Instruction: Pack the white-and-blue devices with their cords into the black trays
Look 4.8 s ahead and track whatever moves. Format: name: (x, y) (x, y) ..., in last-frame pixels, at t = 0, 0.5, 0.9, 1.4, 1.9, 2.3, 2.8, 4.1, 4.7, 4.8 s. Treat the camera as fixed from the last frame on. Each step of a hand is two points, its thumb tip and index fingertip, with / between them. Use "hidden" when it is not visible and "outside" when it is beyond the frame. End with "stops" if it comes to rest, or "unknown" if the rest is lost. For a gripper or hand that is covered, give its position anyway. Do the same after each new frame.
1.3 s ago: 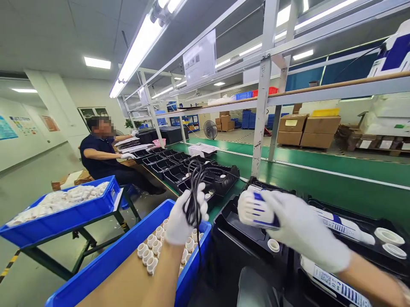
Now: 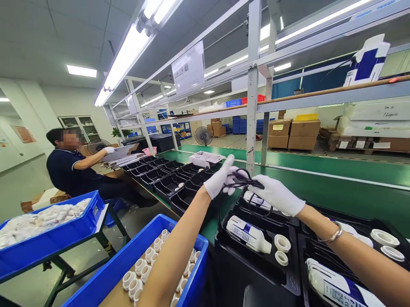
black plastic tray: (352, 239) (352, 239) (352, 239) (352, 239) (352, 239) (352, 239) (352, 239) (344, 227) (370, 191) (370, 191)
left hand: (233, 156)/(246, 176) (248, 178)/(267, 194) (268, 216)/(267, 219) (248, 221)/(250, 224) (247, 218)/(252, 219) (244, 216)/(253, 221) (248, 218)/(251, 222) (254, 220)/(262, 223) stops
right hand: (249, 186)/(247, 184) (251, 176)/(252, 182) (264, 217)/(256, 212) (251, 224)/(253, 218) (277, 235)/(275, 230) (282, 225)/(278, 224) (276, 231)/(276, 234) (358, 251)/(354, 256) (352, 211)/(355, 217) (346, 247)/(353, 255)

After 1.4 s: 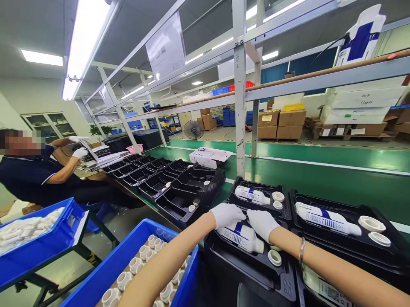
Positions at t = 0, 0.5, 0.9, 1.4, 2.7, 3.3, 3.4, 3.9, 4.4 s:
black plastic tray: (338, 224) (338, 224) (338, 224) (338, 224) (334, 219) (359, 180) stops
black plastic tray: (343, 283) (343, 283) (343, 283) (343, 283) (343, 283) (343, 283) (343, 283) (338, 262) (348, 232)
left hand: (240, 220)/(242, 223) (238, 217)/(244, 218) (236, 215)/(244, 220) (240, 217)/(243, 220) (246, 219)/(254, 220) stops
right hand: (243, 223)/(244, 216) (270, 234)/(268, 228) (275, 222)/(271, 221) (269, 227)/(268, 231) (348, 241)/(344, 246) (341, 201)/(344, 206) (338, 240)/(344, 247) outside (389, 267)/(390, 263)

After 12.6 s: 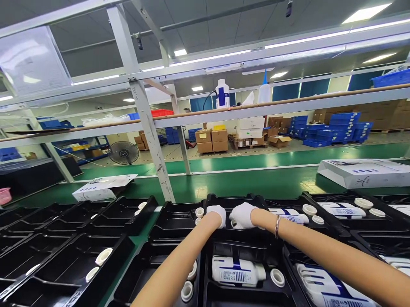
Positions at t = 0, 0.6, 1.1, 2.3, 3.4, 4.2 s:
white plastic ring fitting: (233, 223) (234, 215) (239, 231) (255, 209) stops
left hand: (233, 224)/(228, 219) (229, 203)/(230, 197) (231, 201)/(234, 216) (228, 207)/(227, 201) (222, 250)/(217, 247) (219, 252)/(218, 252)
right hand: (234, 225)/(233, 223) (237, 205)/(237, 203) (244, 228)/(249, 217) (255, 205)/(263, 210) (255, 209)/(254, 211) (259, 202)/(251, 204)

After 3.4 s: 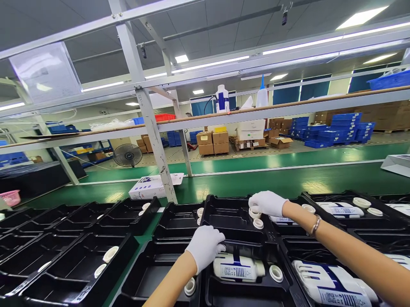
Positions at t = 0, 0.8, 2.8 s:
black plastic tray: (336, 277) (336, 277) (245, 215)
black plastic tray: (236, 218) (233, 218) (200, 219)
left hand: (223, 248)/(218, 245) (220, 250)/(219, 250) (185, 245)/(188, 252)

